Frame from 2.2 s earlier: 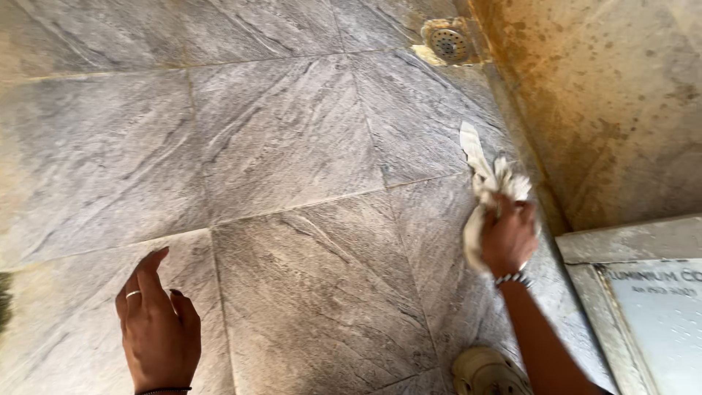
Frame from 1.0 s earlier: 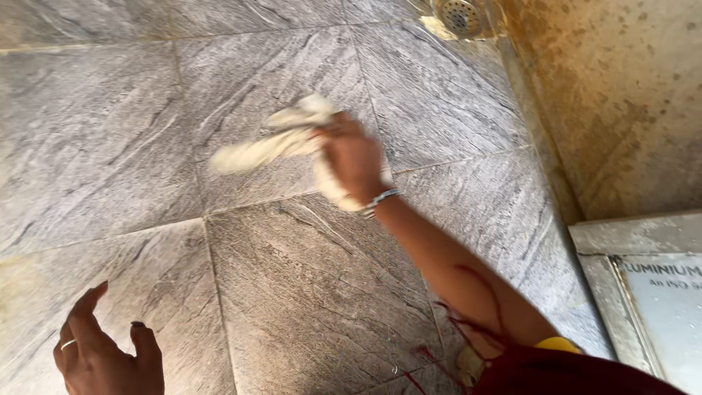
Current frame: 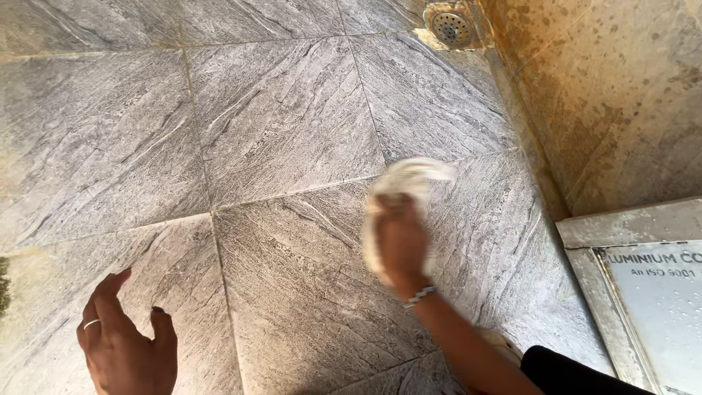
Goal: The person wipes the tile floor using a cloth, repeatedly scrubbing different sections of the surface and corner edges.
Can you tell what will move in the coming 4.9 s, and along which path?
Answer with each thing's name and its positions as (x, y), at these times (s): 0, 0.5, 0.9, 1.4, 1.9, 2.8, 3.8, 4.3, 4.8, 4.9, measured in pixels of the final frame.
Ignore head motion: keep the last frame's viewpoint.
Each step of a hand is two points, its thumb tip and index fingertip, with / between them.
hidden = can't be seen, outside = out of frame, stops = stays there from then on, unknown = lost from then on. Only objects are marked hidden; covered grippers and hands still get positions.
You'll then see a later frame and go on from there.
off-white cleaning cloth: (395, 195) (189, 319) (312, 189) (447, 175) (286, 217) (295, 175) (32, 327) outside (52, 373) (55, 346)
left hand: (155, 313)/(119, 273) (155, 321)/(120, 285) (175, 310)/(148, 268) (216, 307)/(201, 273) (183, 324)/(163, 289) (124, 360)/(109, 329) outside outside outside outside
right hand: (386, 215)/(381, 201) (186, 373)/(184, 355) (321, 188)/(313, 182) (447, 191)/(447, 177) (272, 245)/(271, 234) (315, 171)/(316, 172) (36, 386)/(36, 360) outside unknown

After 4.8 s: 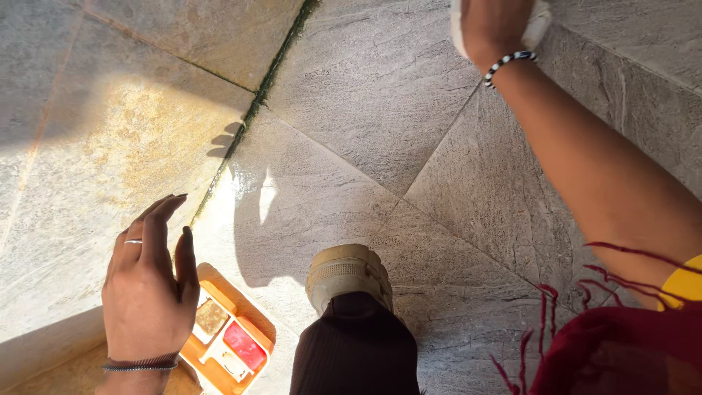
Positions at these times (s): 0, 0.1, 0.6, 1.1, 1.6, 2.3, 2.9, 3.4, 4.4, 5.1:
off-white cleaning cloth: (391, 51) (401, 32) (332, 258) (623, 223) (563, 232) outside (597, 118) (643, 53) (569, 133) (563, 65)
left hand: (184, 236)/(177, 196) (183, 243)/(177, 204) (226, 244)/(229, 214) (360, 201)/(371, 172) (428, 179)/(448, 149) (552, 120)/(583, 95) (499, 131)/(510, 86) (512, 124)/(534, 78) (512, 185)/(539, 143) (531, 99)/(549, 55)

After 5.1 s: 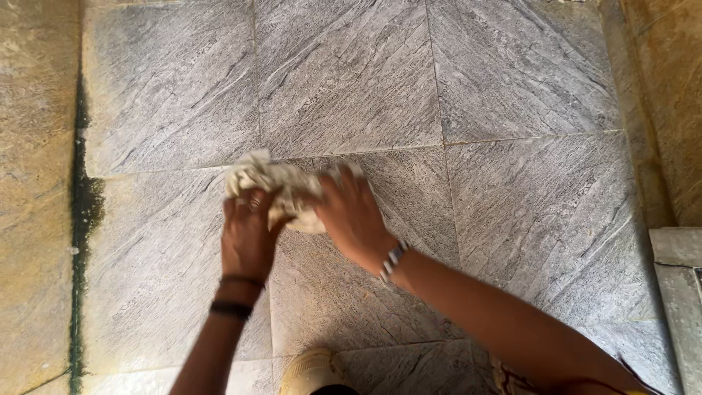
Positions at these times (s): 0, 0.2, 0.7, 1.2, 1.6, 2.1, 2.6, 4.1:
off-white cleaning cloth: (288, 192) (277, 177) (315, 258) (275, 181) (306, 278) (256, 247) (271, 275) (266, 181)
left hand: (291, 220)/(277, 191) (282, 200)/(263, 172) (320, 298)/(306, 267) (282, 201)/(266, 176) (305, 318)/(303, 290) (255, 275)/(251, 256) (276, 305)/(260, 280) (257, 204)/(258, 178)
right hand: (326, 209)/(300, 191) (313, 184)/(290, 168) (355, 282)/(332, 272) (316, 182)/(290, 177) (354, 293)/(328, 293) (285, 257)/(265, 248) (323, 280)/(285, 273) (321, 188)/(280, 182)

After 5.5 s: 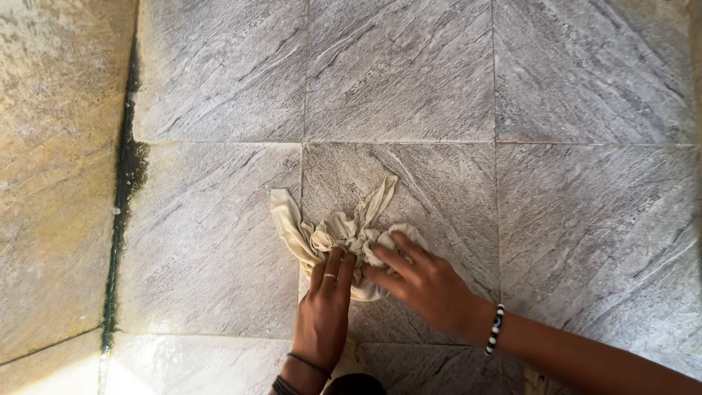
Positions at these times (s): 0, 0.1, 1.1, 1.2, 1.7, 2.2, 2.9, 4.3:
off-white cleaning cloth: (342, 239) (342, 237) (272, 254) (247, 235) (261, 312) (220, 366) (280, 126) (252, 173)
left hand: (333, 288)/(348, 252) (332, 284)/(348, 250) (244, 294)/(257, 271) (223, 274)/(234, 250) (263, 360)/(260, 335) (207, 386)/(200, 355) (261, 162)/(274, 129) (201, 182)/(208, 150)
right hand: (394, 273)/(371, 268) (389, 271)/(369, 265) (297, 300)/(274, 283) (272, 273)/(246, 261) (303, 334)/(299, 338) (253, 386)/(251, 384) (318, 143)/(297, 138) (274, 164)/(244, 156)

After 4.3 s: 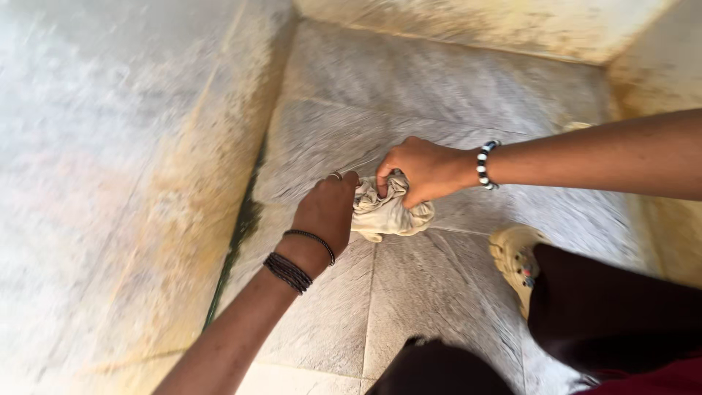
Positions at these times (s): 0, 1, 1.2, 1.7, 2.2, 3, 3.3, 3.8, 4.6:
off-white cleaning cloth: (386, 208) (367, 168) (364, 165) (386, 193) (327, 165) (387, 181) (346, 156) (441, 204) (419, 187)
left hand: (338, 208)/(350, 185) (367, 202)/(358, 165) (364, 200)/(352, 163) (391, 226)/(372, 193) (332, 186)/(320, 163) (388, 208)/(386, 183) (347, 176)/(342, 156) (453, 236)/(448, 207) (433, 214)/(424, 183)
right hand: (410, 205)/(384, 195) (399, 163)/(360, 148) (398, 159)/(365, 138) (421, 180)/(399, 185) (344, 139)/(325, 162) (410, 157)/(395, 179) (369, 143)/(350, 156) (470, 188)/(463, 204) (446, 167)/(438, 182)

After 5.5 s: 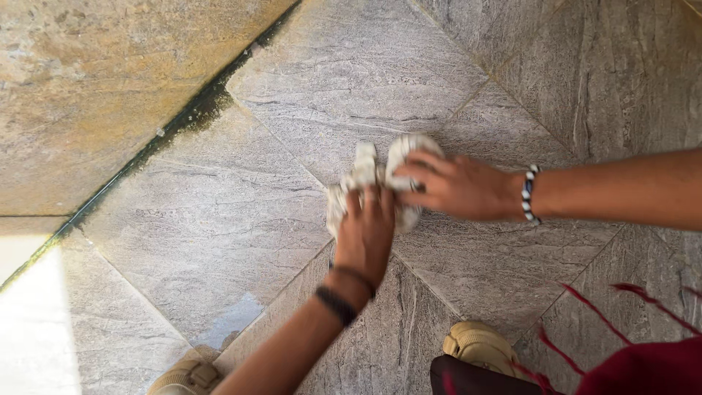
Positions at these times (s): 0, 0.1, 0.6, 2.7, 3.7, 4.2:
off-white cleaning cloth: (378, 187) (390, 228) (351, 129) (343, 216) (375, 222) (373, 161)
left hand: (373, 221)/(381, 187) (386, 256)/(394, 228) (333, 159)/(336, 121) (361, 234)/(372, 198) (358, 238)/(369, 194) (338, 168)/(350, 140)
right hand: (429, 194)/(400, 196) (439, 234)/(410, 239) (396, 116)/(361, 117) (410, 213)/(390, 208) (396, 220)/(374, 217) (410, 173)/(393, 167)

